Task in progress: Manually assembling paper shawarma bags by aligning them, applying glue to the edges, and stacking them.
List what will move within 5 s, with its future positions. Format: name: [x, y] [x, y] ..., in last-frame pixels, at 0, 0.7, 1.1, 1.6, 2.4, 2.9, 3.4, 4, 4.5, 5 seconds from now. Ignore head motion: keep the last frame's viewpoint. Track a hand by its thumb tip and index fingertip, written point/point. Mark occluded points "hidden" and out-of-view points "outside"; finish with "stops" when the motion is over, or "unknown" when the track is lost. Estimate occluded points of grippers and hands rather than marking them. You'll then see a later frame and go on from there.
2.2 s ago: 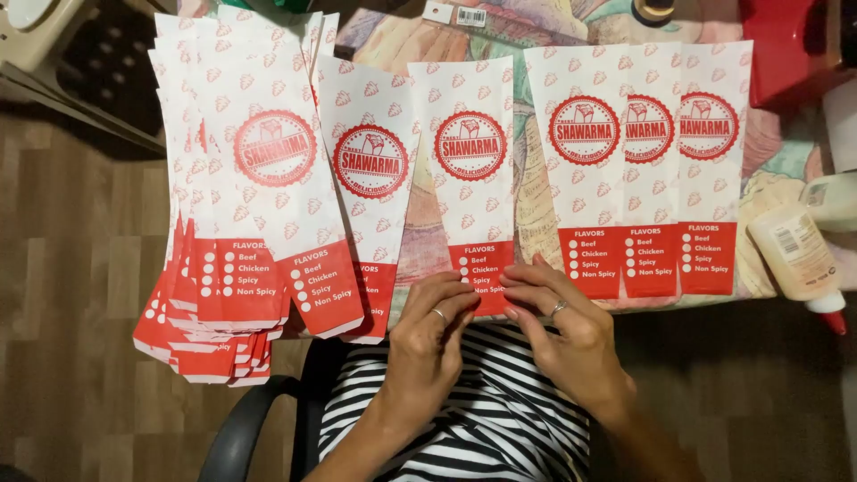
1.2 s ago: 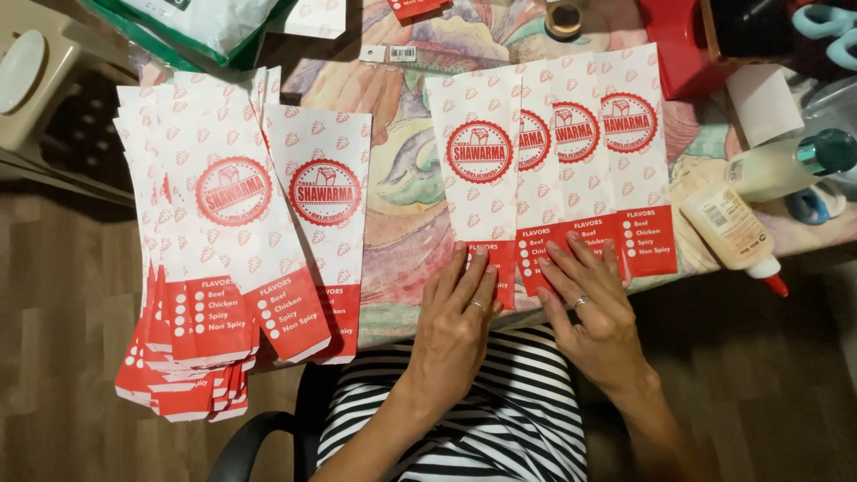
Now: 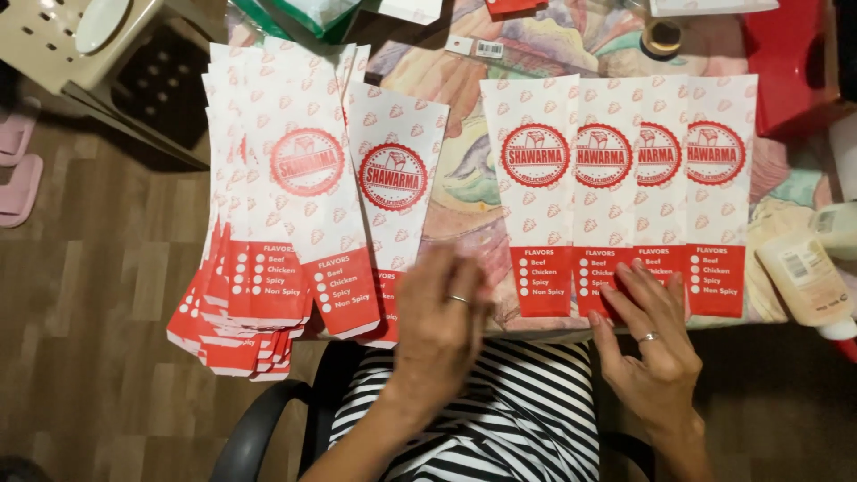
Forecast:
red and white shawarma paper bag: [392, 214] [473, 196] [450, 195] [471, 194] [472, 197] [469, 200] [470, 198] [472, 198] stops
red and white shawarma paper bag: [316, 197] [349, 205] [328, 202] [330, 203] stops
left hand: [480, 281]/[473, 277] [480, 263]/[469, 218] [469, 274]/[437, 230] [508, 272]/[478, 230] [480, 327]/[475, 306] [476, 333]/[471, 318] [473, 312]/[472, 304] [450, 329]/[480, 282] [468, 314]/[483, 277] [412, 313]/[417, 270]
right hand: [596, 310]/[606, 290] [539, 313]/[539, 285] [539, 313]/[540, 285] [537, 315]/[540, 285] [505, 335]/[504, 309] [499, 336]/[501, 317] [496, 315]/[500, 307] [548, 310]/[545, 287] [544, 315]/[541, 291] [552, 311]/[535, 291]

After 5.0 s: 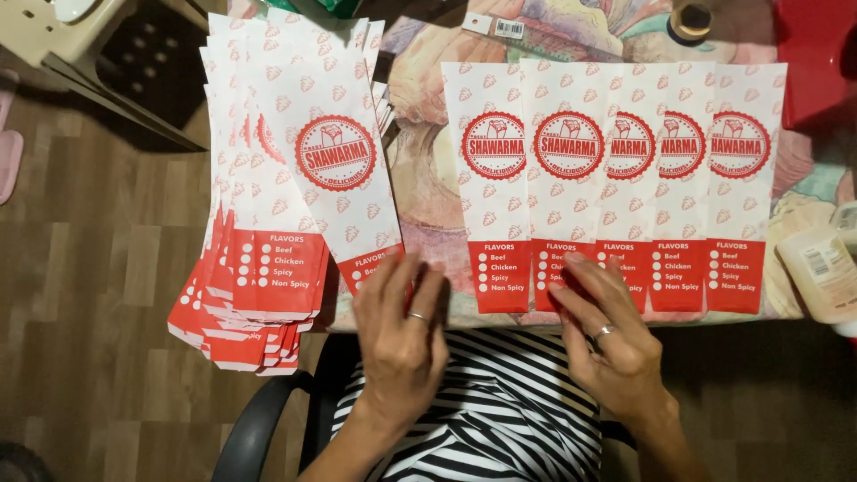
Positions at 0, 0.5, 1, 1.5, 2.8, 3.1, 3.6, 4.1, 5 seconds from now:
red and white shawarma paper bag: [348, 190] [371, 187] [427, 188] [436, 193] [435, 188] [436, 189] stops
red and white shawarma paper bag: [284, 201] [284, 201] [284, 201] [284, 201] [284, 201] [284, 201] [284, 201] [284, 201] [213, 199]
left hand: [424, 306]/[433, 263] [423, 319]/[457, 253] [425, 294]/[446, 240] [461, 278]/[447, 243] [432, 314]/[427, 303] [438, 309]/[428, 293] [406, 322]/[429, 282] [426, 312]/[437, 281] [286, 262]/[272, 234]
right hand: [569, 306]/[554, 286] [499, 311]/[494, 281] [501, 312]/[496, 284] [499, 313]/[499, 285] [450, 314]/[452, 314] [449, 309]/[450, 303] [478, 307]/[466, 291] [501, 313]/[499, 287] [496, 318]/[498, 292]

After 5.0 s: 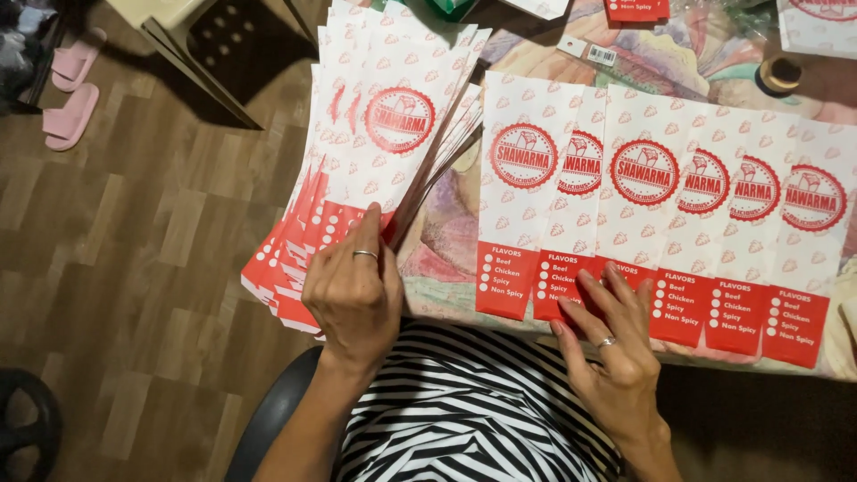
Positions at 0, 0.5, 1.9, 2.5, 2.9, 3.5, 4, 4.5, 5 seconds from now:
red and white shawarma paper bag: [386, 157] [431, 165] [432, 165] [459, 182] stops
left hand: [373, 236]/[372, 207] [434, 255]/[443, 233] [428, 271]/[434, 234] [411, 308]/[433, 280] [460, 296]/[454, 274] [433, 318]/[437, 293] [429, 308]/[433, 291] [434, 300]/[429, 281] [442, 299]/[424, 275]
right hand: [557, 325]/[566, 299] [558, 324]/[565, 300] [484, 229]/[474, 211] [456, 248]/[462, 219] [490, 301]/[493, 277] [451, 321]/[446, 302] [451, 308]/[452, 306] [452, 299]/[455, 299] [455, 297]/[451, 294]

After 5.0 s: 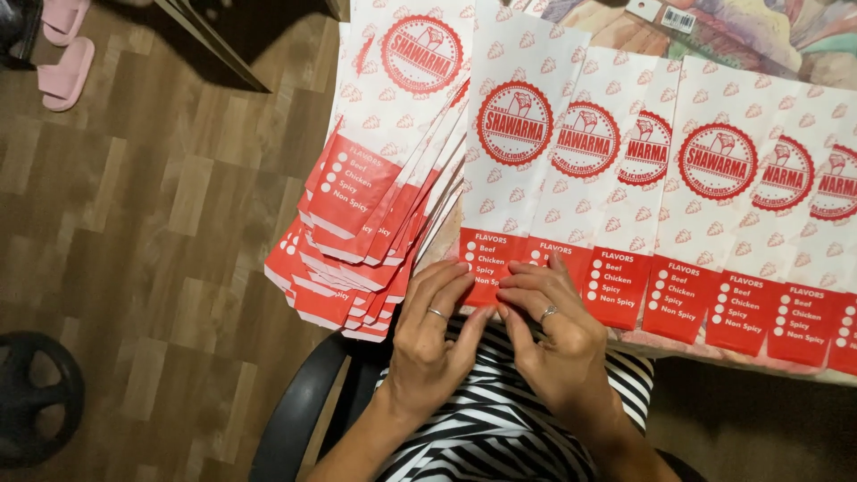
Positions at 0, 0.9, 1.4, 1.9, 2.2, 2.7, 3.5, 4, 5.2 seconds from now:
red and white shawarma paper bag: [506, 165] [528, 167] stops
left hand: [487, 302]/[469, 276] [559, 357]/[562, 336] unknown
right hand: [501, 300]/[497, 297] [854, 304]/outside outside outside outside outside outside outside outside

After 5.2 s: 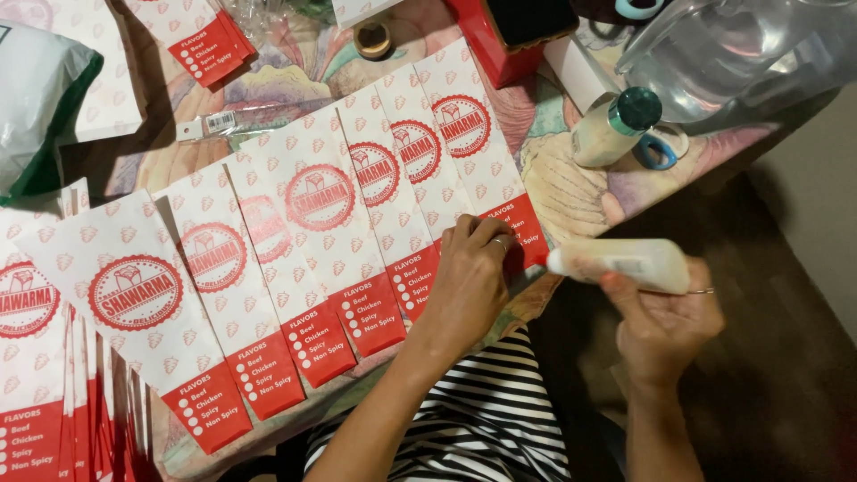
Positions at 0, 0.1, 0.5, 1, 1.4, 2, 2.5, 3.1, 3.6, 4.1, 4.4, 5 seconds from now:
glue bottle with red nozzle: [620, 264] [594, 271] [667, 268] [575, 282] [568, 287] [554, 289] [557, 287] [580, 286] [500, 304] [549, 296] [507, 305] [568, 296]
left hand: [501, 257]/[511, 248] [499, 257]/[512, 252] [474, 257]/[491, 238] [470, 298]/[465, 278] [479, 308]/[462, 276] [461, 285]/[465, 274] [445, 288]/[461, 275] [422, 302]/[418, 296] [418, 333]/[416, 294] [421, 319]/[414, 297] [409, 305]/[415, 296] [417, 329]/[423, 293]
right hand: [609, 272]/[653, 259] [587, 279]/[630, 263] [655, 276]/[701, 279] [564, 294]/[602, 272] [558, 297]/[597, 276] [543, 302]/[580, 279] [550, 299]/[586, 283] [577, 295]/[611, 283] [490, 321]/[519, 292] [538, 309]/[582, 290] [498, 319]/[530, 293] [561, 308]/[597, 298]

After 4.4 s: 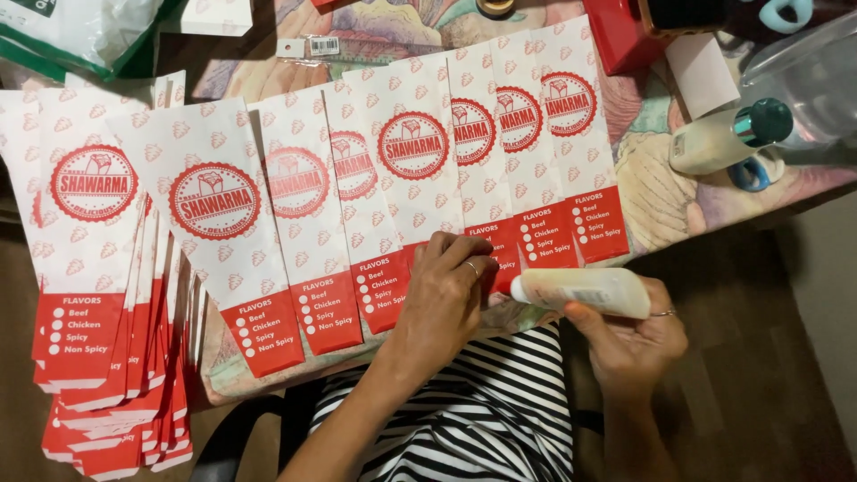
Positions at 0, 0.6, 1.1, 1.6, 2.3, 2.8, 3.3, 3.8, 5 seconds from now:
glue bottle with red nozzle: [583, 291] [651, 292] [621, 287] [530, 293] [542, 299] [560, 293] [533, 297] [568, 294] [483, 309]
left hand: [487, 270]/[494, 262] [486, 296]/[504, 262] [455, 288]/[456, 268] [453, 315]/[445, 282] [441, 290]/[444, 279] [428, 314]/[443, 278] [434, 307]/[444, 280] [400, 310]/[400, 281] [374, 316]/[372, 299]
right hand: [571, 302]/[609, 283] [645, 302]/[679, 300] [618, 299]/[653, 288] [516, 309]/[551, 282] [530, 312]/[568, 288] [545, 305]/[586, 287] [523, 310]/[561, 286] [564, 306]/[601, 279] [470, 324]/[506, 290]

